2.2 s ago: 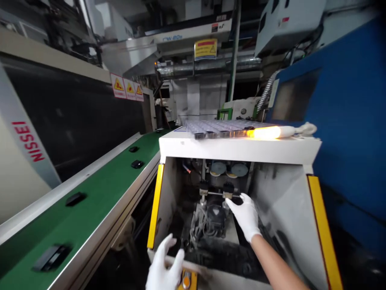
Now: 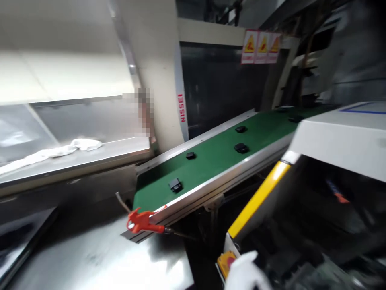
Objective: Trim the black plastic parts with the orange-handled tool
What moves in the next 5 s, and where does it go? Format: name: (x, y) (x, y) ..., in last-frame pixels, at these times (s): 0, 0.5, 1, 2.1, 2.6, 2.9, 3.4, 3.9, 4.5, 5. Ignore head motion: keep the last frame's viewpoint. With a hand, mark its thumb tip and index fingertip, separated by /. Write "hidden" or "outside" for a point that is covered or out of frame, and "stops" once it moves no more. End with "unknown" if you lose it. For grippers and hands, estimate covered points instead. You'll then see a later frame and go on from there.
black plastic housing: (176, 186) (176, 186) (176, 186) hidden hidden hidden outside outside outside outside
black plastic housing: (191, 155) (191, 155) (191, 155) (190, 150) (195, 140) (229, 155) (299, 214) (285, 231) (278, 228) (269, 225)
black plastic housing: hidden (138, 273) (114, 252) hidden hidden hidden hidden hidden hidden hidden

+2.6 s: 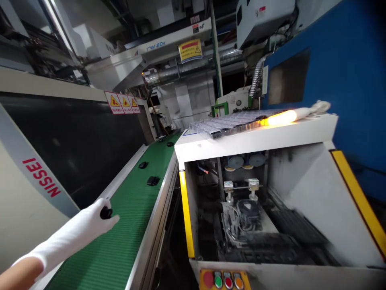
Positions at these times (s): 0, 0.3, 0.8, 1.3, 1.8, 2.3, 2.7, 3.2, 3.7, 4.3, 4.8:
black plastic housing: (106, 213) (158, 198) (207, 200) (211, 216) (209, 219) (206, 223) (205, 223) (213, 197) (219, 175) (227, 173) (224, 174)
left hand: (120, 216)/(110, 212) (177, 205)/(163, 194) (219, 191)/(210, 198) (221, 205)/(213, 214) (218, 209)/(212, 217) (213, 213)/(209, 221) (213, 214)/(208, 221) (218, 190)/(215, 195) (226, 170)/(220, 173) (235, 171)/(227, 171) (233, 172)/(228, 175)

